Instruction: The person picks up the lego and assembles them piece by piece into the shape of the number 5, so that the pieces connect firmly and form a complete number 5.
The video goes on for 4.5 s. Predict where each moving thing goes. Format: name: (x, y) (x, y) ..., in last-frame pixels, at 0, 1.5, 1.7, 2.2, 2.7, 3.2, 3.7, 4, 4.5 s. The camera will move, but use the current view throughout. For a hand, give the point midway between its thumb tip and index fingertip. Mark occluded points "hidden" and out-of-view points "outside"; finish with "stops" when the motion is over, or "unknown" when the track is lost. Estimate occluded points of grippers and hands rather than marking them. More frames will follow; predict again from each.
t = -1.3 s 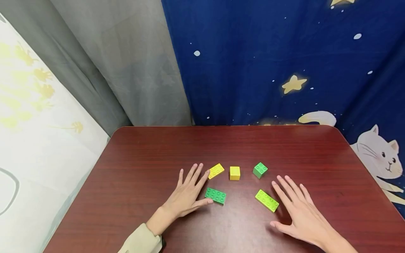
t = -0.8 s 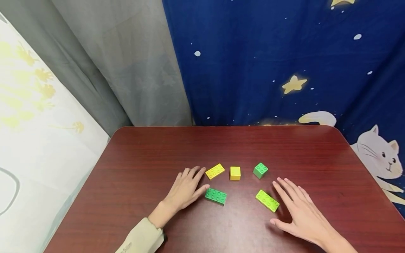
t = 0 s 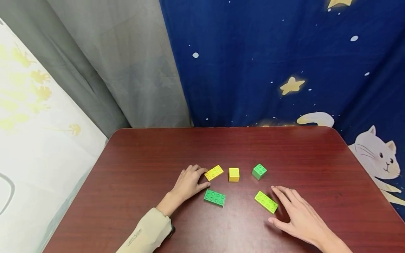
yellow square lego brick: (234, 174) (234, 174) (234, 174) (234, 174) (232, 172) (225, 172) stops
right hand: (267, 204) (238, 178) (235, 176) (233, 175) (231, 173) (224, 173) stops

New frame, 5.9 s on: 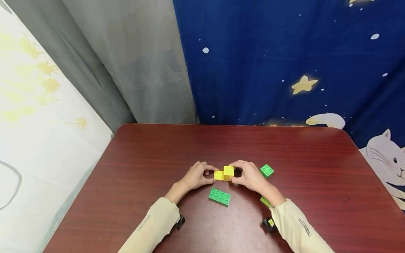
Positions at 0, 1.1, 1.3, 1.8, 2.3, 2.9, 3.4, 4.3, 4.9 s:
flat green rectangular lego brick: (220, 197) (220, 198) (221, 198) (230, 174) (225, 166) (225, 167) stops
left hand: (214, 177) (214, 177) (214, 177) (211, 171) (215, 166) (215, 167) stops
right hand: (225, 174) (222, 204) (224, 201) (231, 178) (228, 170) (228, 170) (227, 171) stops

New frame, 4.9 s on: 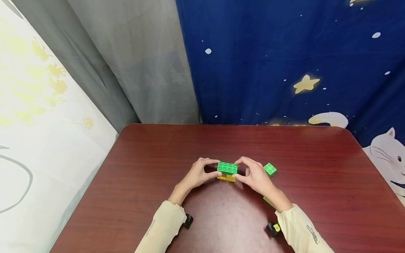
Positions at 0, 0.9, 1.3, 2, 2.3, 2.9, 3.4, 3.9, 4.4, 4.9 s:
flat yellow rectangular lego brick: (226, 179) (238, 183) stops
yellow square lego brick: (230, 176) (243, 182) (242, 181) (245, 184) stops
flat green rectangular lego brick: (227, 168) (239, 173) (238, 173) (240, 177) stops
green square lego brick: (270, 169) (269, 171) (268, 170) (268, 169) (263, 164) (249, 164) (241, 167) (238, 169) stops
left hand: (218, 169) (228, 174) (228, 174) (231, 176) (231, 176) (232, 174) (232, 174) (231, 174) (230, 168) (232, 167)
right hand: (230, 172) (264, 168) (265, 170) (266, 169) (260, 164) (247, 165) (240, 168) (236, 170) stops

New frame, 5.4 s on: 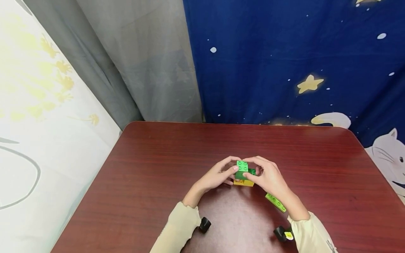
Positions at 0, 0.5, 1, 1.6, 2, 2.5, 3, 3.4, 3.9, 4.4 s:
right hand: (240, 168) (242, 168) (242, 169) (242, 170) (241, 170) (241, 170) (241, 170) (241, 170) (241, 170) (261, 181)

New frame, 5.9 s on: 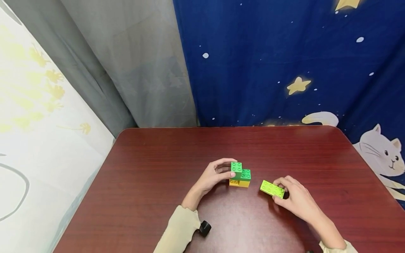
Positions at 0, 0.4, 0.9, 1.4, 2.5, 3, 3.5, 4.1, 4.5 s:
flat lime rectangular lego brick: (272, 189) (269, 184) (263, 181) (253, 172) (248, 167) (245, 167) stops
right hand: (270, 193) (268, 187) (261, 185) (251, 175) (246, 170) (242, 169) stops

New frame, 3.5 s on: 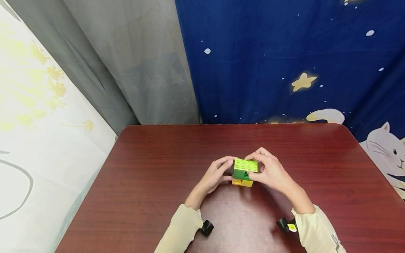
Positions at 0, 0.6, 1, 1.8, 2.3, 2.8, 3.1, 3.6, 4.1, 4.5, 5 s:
left hand: (233, 161) (235, 160) (234, 161) (236, 162) (236, 163) (236, 163) (235, 164) (236, 164) (236, 163) (236, 161) (234, 170)
right hand: (244, 169) (244, 169) (244, 169) (249, 168) (248, 168) (248, 168) (248, 168) (248, 169) (249, 168) (251, 167) (250, 163)

